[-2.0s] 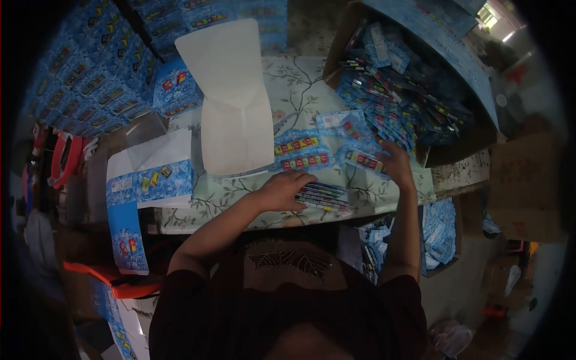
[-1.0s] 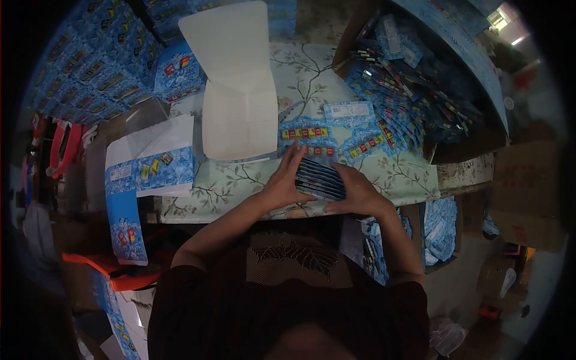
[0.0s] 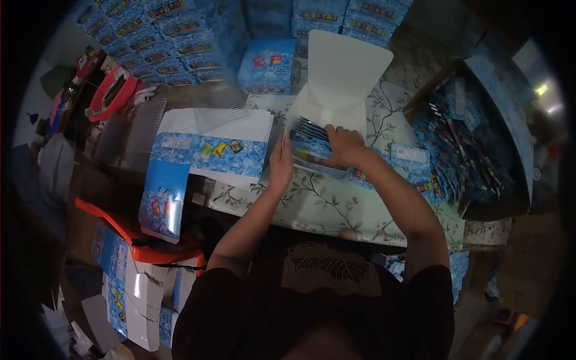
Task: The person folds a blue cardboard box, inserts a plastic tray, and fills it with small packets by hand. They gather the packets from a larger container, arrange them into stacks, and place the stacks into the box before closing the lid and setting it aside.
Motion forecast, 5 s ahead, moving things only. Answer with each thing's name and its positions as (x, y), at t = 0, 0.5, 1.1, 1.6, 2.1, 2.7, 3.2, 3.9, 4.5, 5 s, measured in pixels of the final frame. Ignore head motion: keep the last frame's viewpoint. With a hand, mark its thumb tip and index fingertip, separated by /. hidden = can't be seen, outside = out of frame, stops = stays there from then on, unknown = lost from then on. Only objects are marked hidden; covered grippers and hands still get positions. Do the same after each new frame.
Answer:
stack of blue packets: (313, 144) (319, 157) (318, 151) stops
stack of blue packets: hidden hidden hidden hidden (378, 183) (387, 194) (385, 202) (385, 199) (379, 204) (351, 101)
small blue packet: (409, 157) (409, 157) (405, 158) (423, 162) (413, 184) hidden hidden hidden hidden hidden
small blue packet: (372, 163) (372, 163) (372, 163) (380, 166) (383, 176) hidden hidden hidden hidden hidden
small blue packet: (418, 185) (418, 185) (418, 185) (418, 185) (418, 185) (429, 177) hidden hidden hidden hidden
small blue packet: hidden hidden hidden hidden hidden hidden (446, 136) (418, 166) hidden hidden
left hand: (286, 138)/(285, 132) (287, 135)/(287, 130) (373, 192)/(379, 167) (370, 173)/(367, 150) (371, 181)/(367, 173) (378, 196)/(382, 178) (373, 209)/(378, 189) (369, 205)/(375, 188) (366, 212)/(379, 172) (283, 119)/(280, 110)
right hand: (325, 167)/(330, 129) (294, 134)/(306, 132) (408, 167)/(407, 148) (430, 168)/(430, 161) (416, 195)/(418, 183) (432, 174)/(435, 173) (455, 144)/(445, 143) (428, 174)/(424, 171) (385, 213)/(393, 197) (353, 128)/(372, 112)

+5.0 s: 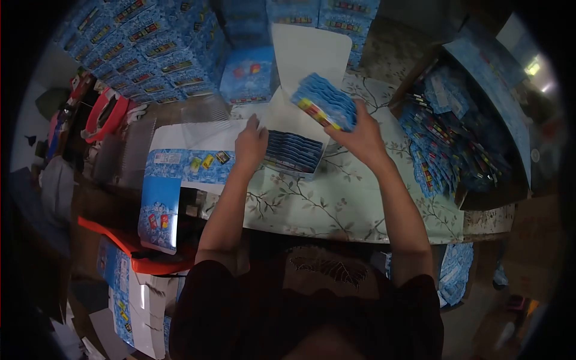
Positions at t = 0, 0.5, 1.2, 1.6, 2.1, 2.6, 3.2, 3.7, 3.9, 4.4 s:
stack of blue packets: (324, 103) (301, 132) stops
stack of blue packets: hidden hidden hidden hidden hidden hidden hidden (382, 196) (380, 206) (371, 209)
small blue packet: hidden hidden hidden hidden hidden (391, 137) (350, 128) stops
small blue packet: hidden hidden hidden hidden hidden (421, 107) (370, 165) (363, 175) (362, 173) hidden
left hand: (263, 128)/(260, 119) (267, 143)/(269, 141) (257, 149)/(255, 136) (305, 162)/(309, 153) (322, 180)/(327, 172) (370, 175)/(373, 169) (358, 180)/(360, 177) (366, 183)/(366, 179) (360, 179)/(361, 178) (356, 213)/(358, 205)
right hand: (328, 129)/(348, 110) (278, 111)/(293, 115) (456, 90)/(475, 92) (442, 97)/(459, 82) (450, 102)/(460, 84) (446, 134)/(443, 123) (380, 166)/(395, 148) (388, 201)/(396, 182) (390, 206)/(396, 190) (375, 155)/(383, 143)

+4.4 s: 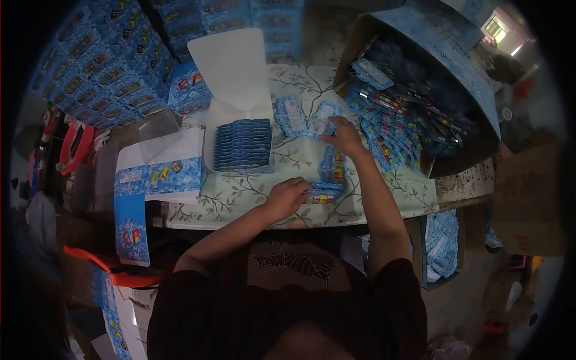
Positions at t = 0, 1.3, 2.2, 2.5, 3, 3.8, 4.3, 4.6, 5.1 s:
open cardboard box with white interior: (239, 122) (239, 122) (239, 122) (239, 122) (239, 122) (250, 120) (275, 136) stops
stack of blue packets: (242, 157) (242, 157) (242, 157) (242, 157) (242, 157) (250, 166) (274, 183) stops
stack of blue packets: (243, 131) (243, 131) (243, 131) (243, 131) (243, 131) (246, 138) (273, 159) stops
stack of blue packets: (322, 192) (305, 193) (322, 193) (321, 184) (304, 134) (242, 111) (271, 129) (280, 129) (280, 130)
small blue packet: (373, 74) (373, 74) (373, 74) (373, 74) (373, 74) (373, 74) (373, 74) (367, 72) (361, 102)
left hand: (307, 198)/(309, 190) (290, 198)/(291, 193) (306, 198)/(309, 191) (301, 193)/(306, 182) (245, 146)/(238, 131) (214, 142)/(215, 135) (237, 151)/(234, 141) (279, 132)/(275, 112) (291, 139)/(271, 134)
right hand: (322, 138)/(329, 124) (289, 122)/(296, 114) (356, 159)/(355, 156) (331, 190)/(328, 175) (311, 152)/(322, 130) (277, 131)/(290, 137) (320, 131)/(328, 142) (368, 76)/(374, 71) (382, 105)/(382, 100)

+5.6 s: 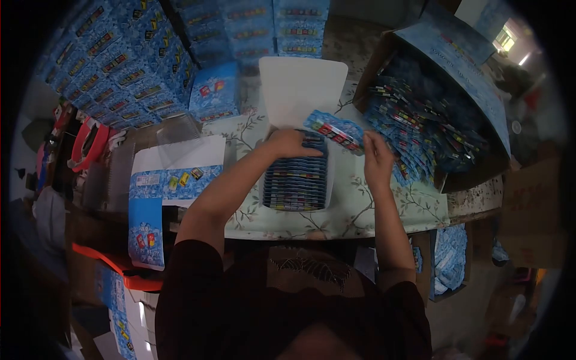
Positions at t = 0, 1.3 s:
small blue packet: (337, 131) (293, 137)
left hand: (319, 158)/(296, 148) (261, 145)/(254, 132)
right hand: (366, 138)/(364, 132) (308, 134)/(306, 130)

